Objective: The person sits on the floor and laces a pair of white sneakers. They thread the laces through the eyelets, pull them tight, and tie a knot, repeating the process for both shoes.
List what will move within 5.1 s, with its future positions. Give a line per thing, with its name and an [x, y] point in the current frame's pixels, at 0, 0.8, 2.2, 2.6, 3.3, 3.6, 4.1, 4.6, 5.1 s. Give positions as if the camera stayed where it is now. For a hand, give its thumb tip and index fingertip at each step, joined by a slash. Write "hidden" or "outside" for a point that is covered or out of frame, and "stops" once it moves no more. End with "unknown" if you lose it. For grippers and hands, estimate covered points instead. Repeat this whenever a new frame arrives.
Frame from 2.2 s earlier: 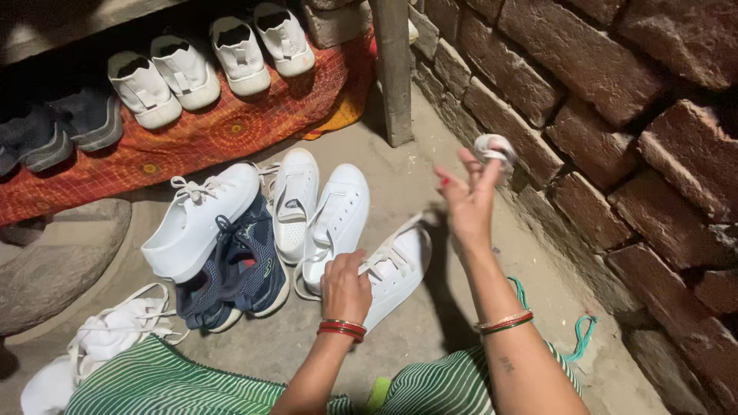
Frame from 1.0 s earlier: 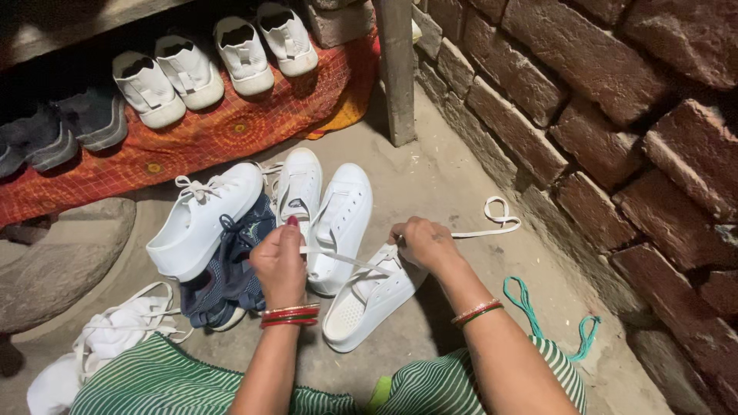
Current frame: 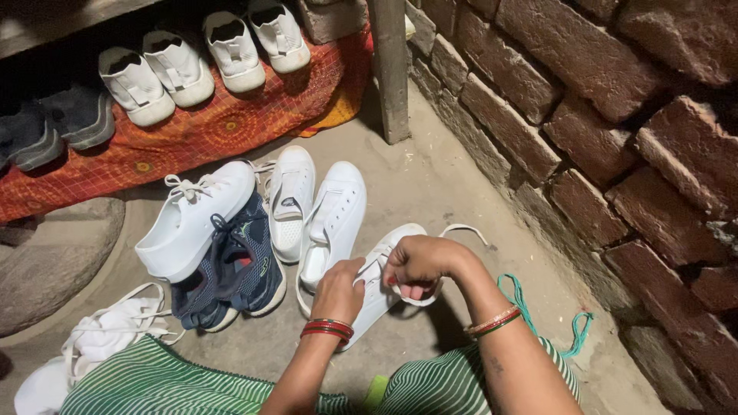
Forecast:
white sneaker: [376, 286] [376, 290] [380, 302] [380, 303] [386, 297] [385, 300] [381, 300] [389, 299] [383, 307]
white shoelace: [398, 288] [389, 274] [383, 265] [384, 263] [401, 229] [387, 258] [380, 254] [424, 215] [392, 277]
left hand: [358, 280]/[361, 259] [358, 278]/[367, 267] [354, 290]/[359, 273] [356, 290]/[361, 270] [355, 293]/[363, 271] [357, 293]/[364, 273] [354, 295]/[362, 272] [354, 305]/[362, 281] [357, 295]/[367, 277]
right hand: [400, 280]/[395, 287] [382, 260]/[385, 252] [379, 233]/[384, 233] [377, 247]/[367, 231] [414, 214]/[410, 209] [377, 240]/[376, 227] [379, 242]/[380, 234] [456, 170]/[457, 174] [384, 269]/[378, 259]

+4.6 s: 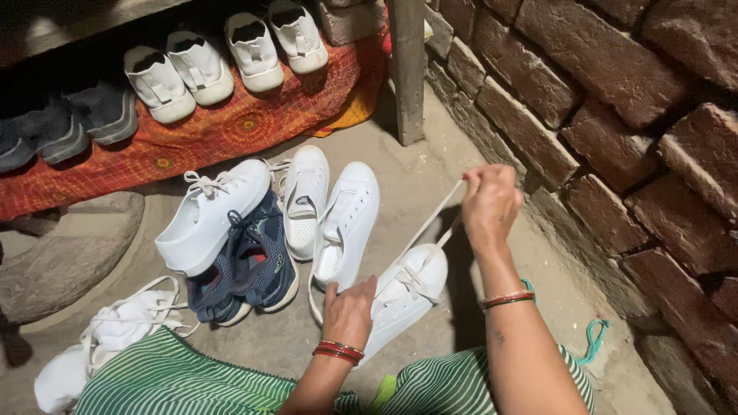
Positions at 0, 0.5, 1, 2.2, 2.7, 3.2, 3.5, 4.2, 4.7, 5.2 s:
white sneaker: [399, 300] [393, 308] [391, 305] [382, 301] [385, 295] [384, 296] [380, 295] [382, 293] [383, 287] [381, 287]
white shoelace: [436, 217] [402, 278] [398, 249] [457, 253] [421, 254] [400, 267] [390, 265] [391, 262] [390, 255] [388, 245]
left hand: [364, 305]/[372, 281] [367, 295]/[378, 277] [365, 303]/[375, 276] [348, 302]/[362, 280] [371, 303]/[374, 286] [374, 301]/[369, 290] [367, 271]/[368, 269] [393, 305]/[381, 284] [391, 299]/[377, 280] [391, 295]/[376, 280]
right hand: [469, 172]/[470, 176] [394, 270]/[388, 260] [412, 236]/[407, 228] [501, 168]/[495, 169] [416, 240]/[412, 237] [408, 291]/[412, 279] [401, 282]/[405, 268] [403, 281]/[407, 267] [391, 265]/[400, 259] [386, 242]/[386, 248]

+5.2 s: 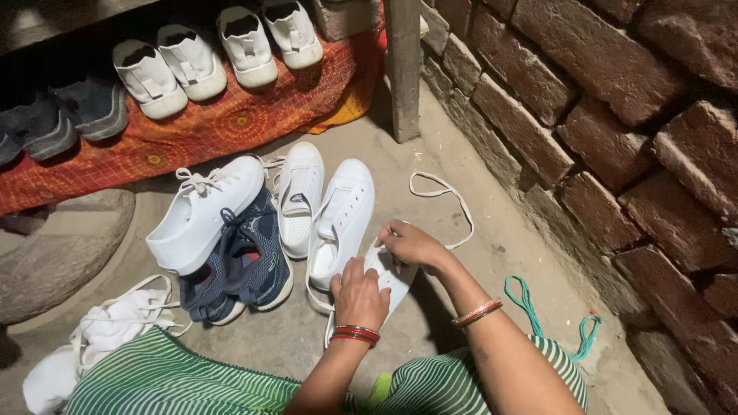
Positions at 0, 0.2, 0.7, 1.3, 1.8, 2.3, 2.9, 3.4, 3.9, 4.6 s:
white shoelace: [385, 242] [388, 246] [383, 250] [390, 247] [392, 236] [405, 220] [440, 208] [416, 229] [413, 230] [443, 221]
left hand: [388, 292]/[373, 276] [388, 294]/[374, 278] [394, 274]/[393, 266] [372, 229]/[383, 233] [388, 288]/[382, 268] [385, 272]/[374, 269] [378, 279]/[365, 271] [386, 290]/[368, 273] stops
right hand: [384, 239]/[383, 245] [383, 240]/[382, 249] [390, 233]/[382, 224] [404, 287]/[406, 267] [402, 262]/[405, 256] [404, 236]/[400, 237] [482, 172]/[473, 182] [402, 286]/[408, 265] [405, 255]/[415, 244] [412, 240]/[392, 219]

